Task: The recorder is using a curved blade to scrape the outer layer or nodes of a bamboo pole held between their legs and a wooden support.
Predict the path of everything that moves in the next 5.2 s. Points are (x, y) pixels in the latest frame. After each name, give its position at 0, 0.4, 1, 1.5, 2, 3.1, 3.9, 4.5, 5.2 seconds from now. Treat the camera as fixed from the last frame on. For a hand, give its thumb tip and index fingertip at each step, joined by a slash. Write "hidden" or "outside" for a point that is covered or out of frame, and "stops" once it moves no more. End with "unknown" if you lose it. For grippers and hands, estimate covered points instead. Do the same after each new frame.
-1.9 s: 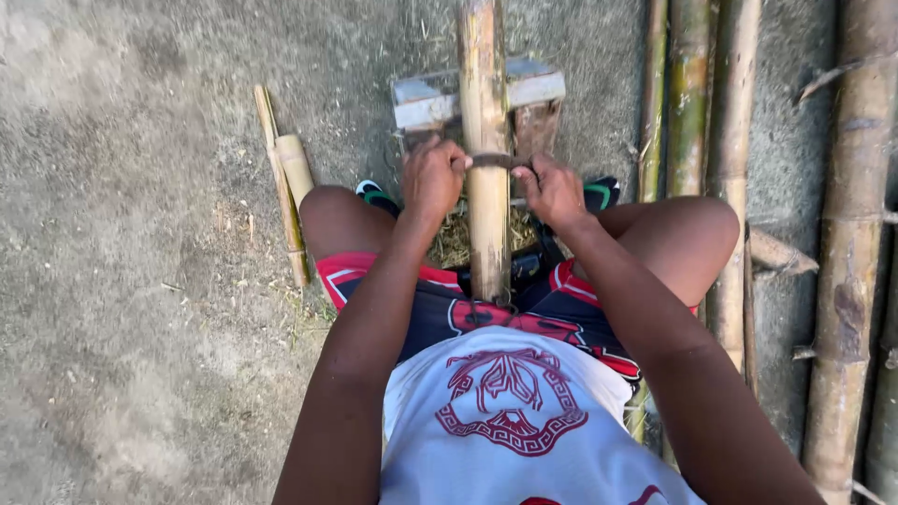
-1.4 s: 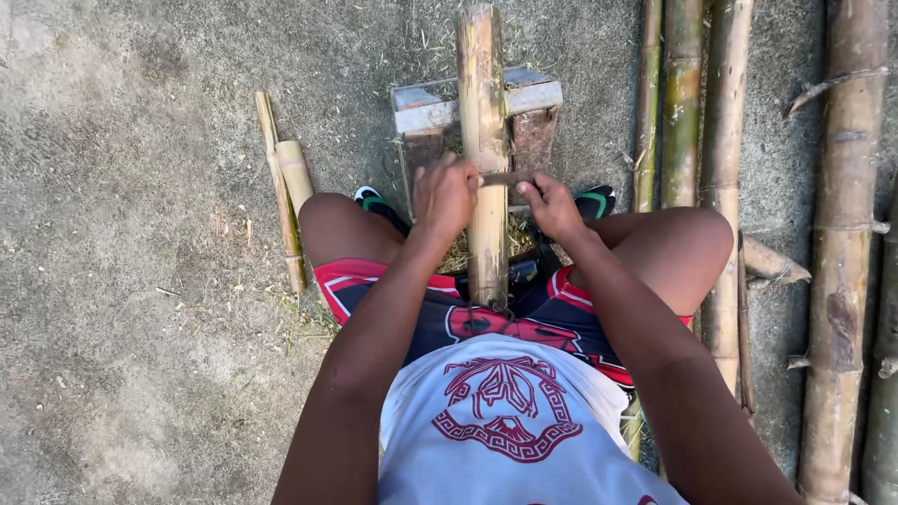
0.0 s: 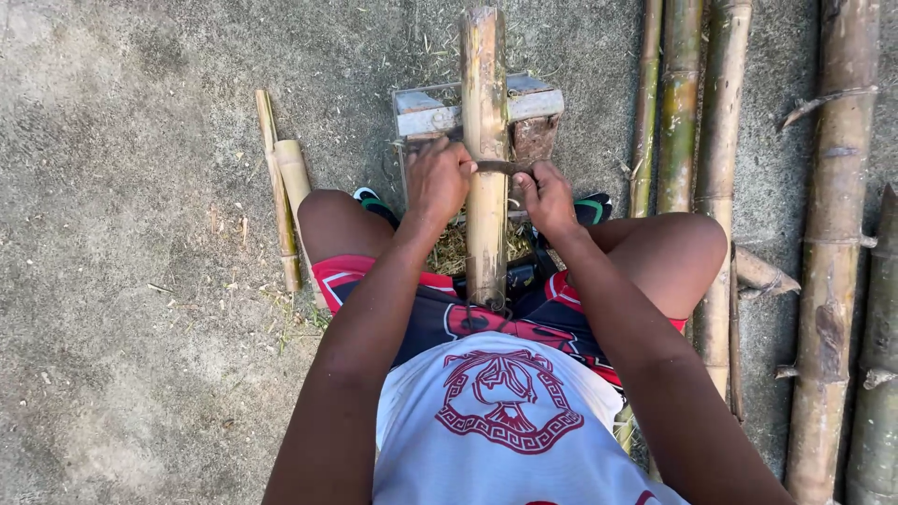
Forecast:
curved metal blade: (498, 166) (510, 240) (513, 219) (502, 116) (494, 14) (491, 11) (496, 152) (502, 20) (503, 131)
left hand: (473, 165)/(466, 163) (487, 252)/(478, 255) (486, 224)/(482, 224) (472, 124)/(470, 125) (463, 24)/(458, 22) (454, 18)/(458, 17) (465, 165)/(465, 167) (462, 27)/(464, 27) (467, 140)/(467, 140)
right hand: (518, 175)/(532, 179) (527, 244)/(542, 247) (532, 224)/(538, 233) (536, 116)/(541, 126) (523, 17)/(537, 35) (516, 11)/(535, 23) (525, 156)/(528, 153) (531, 18)/(547, 36) (535, 132)/(542, 135)

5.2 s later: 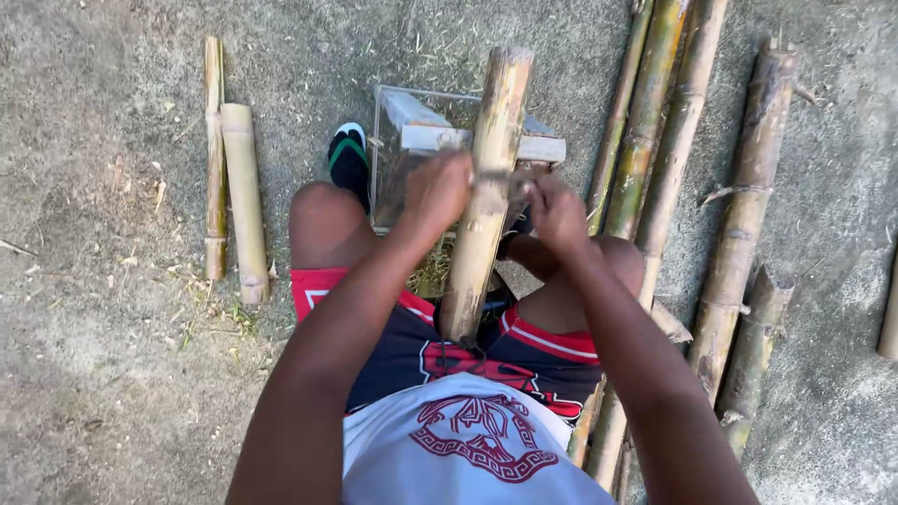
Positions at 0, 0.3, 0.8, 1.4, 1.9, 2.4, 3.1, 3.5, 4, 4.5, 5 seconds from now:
curved metal blade: (500, 178) (508, 116) (490, 197) (510, 118) (509, 105) (491, 214) (526, 85) (516, 166) (513, 144) (523, 90) (506, 206)
left hand: (465, 178)/(465, 178) (473, 111)/(478, 100) (458, 191)/(457, 189) (474, 113)/(474, 104) (466, 99)/(471, 91) (450, 214)/(451, 213) (486, 77)/(490, 69) (489, 160)/(481, 161) (477, 145)/(481, 141) (488, 78)/(492, 63) (475, 194)/(472, 191)
right hand: (529, 186)/(532, 190) (531, 130)/(543, 140) (515, 206)/(527, 215) (537, 126)/(544, 134) (532, 112)/(542, 134) (514, 223)/(518, 222) (546, 96)/(551, 114) (537, 176)/(543, 190) (538, 152)/(543, 160) (543, 104)/(545, 123) (527, 216)/(532, 219)

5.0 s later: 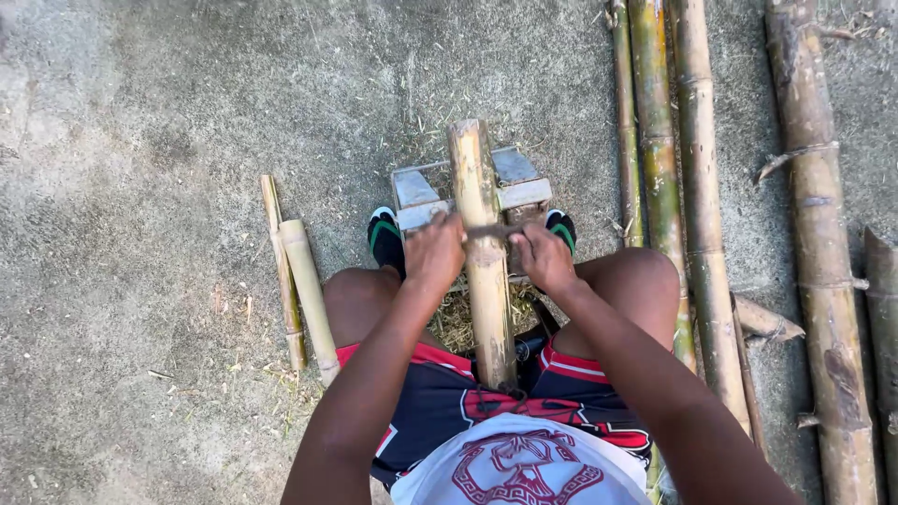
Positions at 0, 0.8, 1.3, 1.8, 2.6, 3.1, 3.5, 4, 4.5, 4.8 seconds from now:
curved metal blade: (491, 230) (464, 105) (482, 170) (544, 211) (475, 142) (468, 99) (481, 144) (491, 254) (476, 110) (473, 133)
left hand: (456, 228)/(454, 226) (436, 115)/(432, 115) (450, 180)/(448, 178) (510, 278)/(448, 246) (448, 167)/(436, 151) (442, 105)/(434, 110) (447, 147)/(439, 152) (458, 260)/(451, 263) (448, 114)/(441, 118) (440, 139)/(439, 144)
right hand: (515, 234)/(524, 234) (489, 105)/(505, 112) (512, 173)/(526, 190) (568, 245)/(562, 264) (508, 147)/(519, 160) (490, 104)/(508, 108) (504, 155)/(522, 166) (519, 250)/(537, 251) (503, 119)/(521, 129) (499, 135)/(519, 146)

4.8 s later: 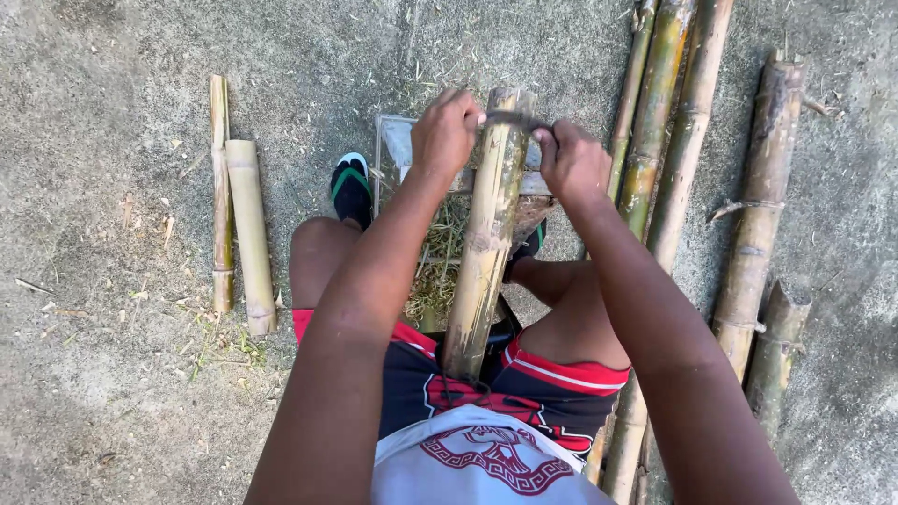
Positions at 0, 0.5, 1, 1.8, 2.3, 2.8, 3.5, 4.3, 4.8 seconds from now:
curved metal blade: (512, 119) (494, 255) (513, 108) (503, 245) (518, 104) (516, 156) (512, 163) (503, 236) (519, 124)
left hand: (475, 117)/(473, 121) (455, 248)/(453, 251) (482, 107)/(475, 109) (465, 239)/(463, 243) (482, 98)/(480, 92) (485, 154)/(476, 156) (476, 165)/(472, 166) (469, 232)/(462, 237) (482, 117)/(478, 114)
right hand: (540, 129)/(555, 144) (524, 259)/(534, 265) (539, 118)/(554, 133) (528, 258)/(539, 262) (546, 115)/(555, 130) (538, 171)/(550, 184) (537, 171)/(541, 185) (528, 247)/(538, 256) (540, 136)/(547, 147)

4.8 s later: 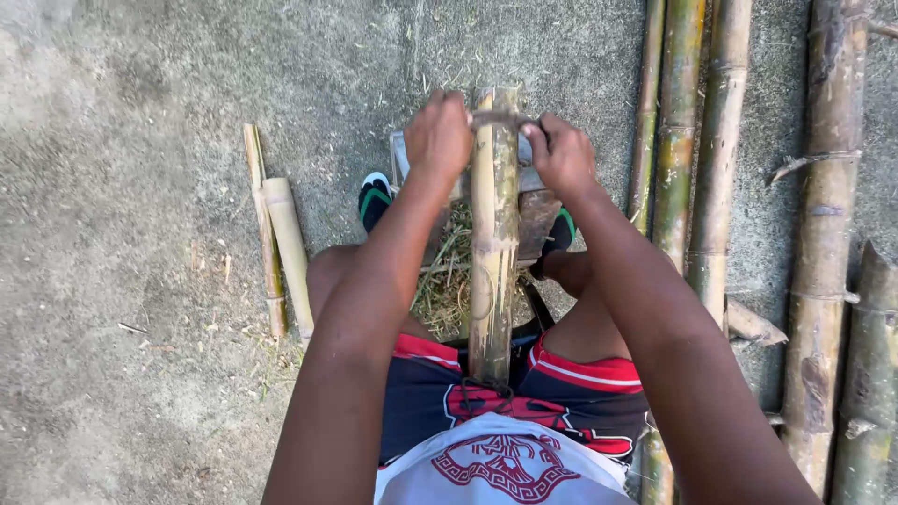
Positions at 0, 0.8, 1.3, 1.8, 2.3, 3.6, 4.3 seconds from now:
curved metal blade: (502, 118) (497, 238) (498, 163) (494, 112) (496, 243) (503, 279) (497, 243)
left hand: (461, 117)/(458, 115) (458, 234)/(453, 236) (456, 169)/(454, 167) (445, 115)/(443, 109) (464, 240)/(454, 243) (473, 278)/(464, 281) (469, 244)/(459, 240)
right hand: (525, 127)/(537, 137) (524, 243)/(535, 248) (526, 169)/(534, 175) (517, 121)/(530, 134) (521, 248)/(535, 255) (529, 292)/(543, 301) (519, 249)/(532, 256)

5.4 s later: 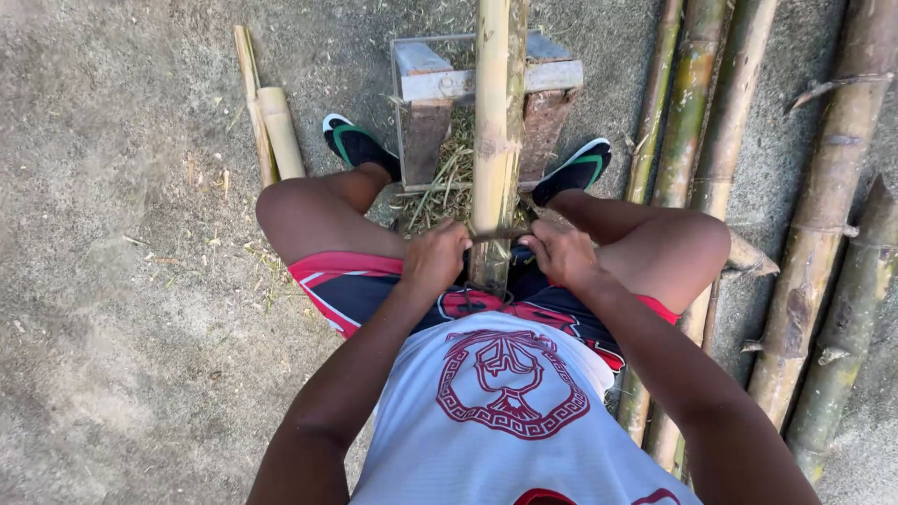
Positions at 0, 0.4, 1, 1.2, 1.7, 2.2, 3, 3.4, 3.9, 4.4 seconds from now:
curved metal blade: (497, 236) (504, 163) (507, 231) (508, 217) (508, 204) (503, 172) (504, 79) outside (514, 84) (513, 160)
left hand: (467, 242)/(461, 243) (470, 165)/(468, 168) (476, 235)/(473, 235) (470, 230)/(473, 230) (476, 210)/(474, 210) (472, 175)/(466, 176) (463, 84)/(460, 85) outside (475, 79)/(469, 84) (471, 172)/(471, 173)
right hand: (526, 236)/(541, 238) (530, 172)/(541, 177) (532, 233)/(539, 234) (529, 225)/(540, 227) (532, 208)/(545, 210) (530, 178)/(542, 181) (530, 86)/(544, 91) outside (540, 93)/(555, 108) (541, 162)/(554, 165)

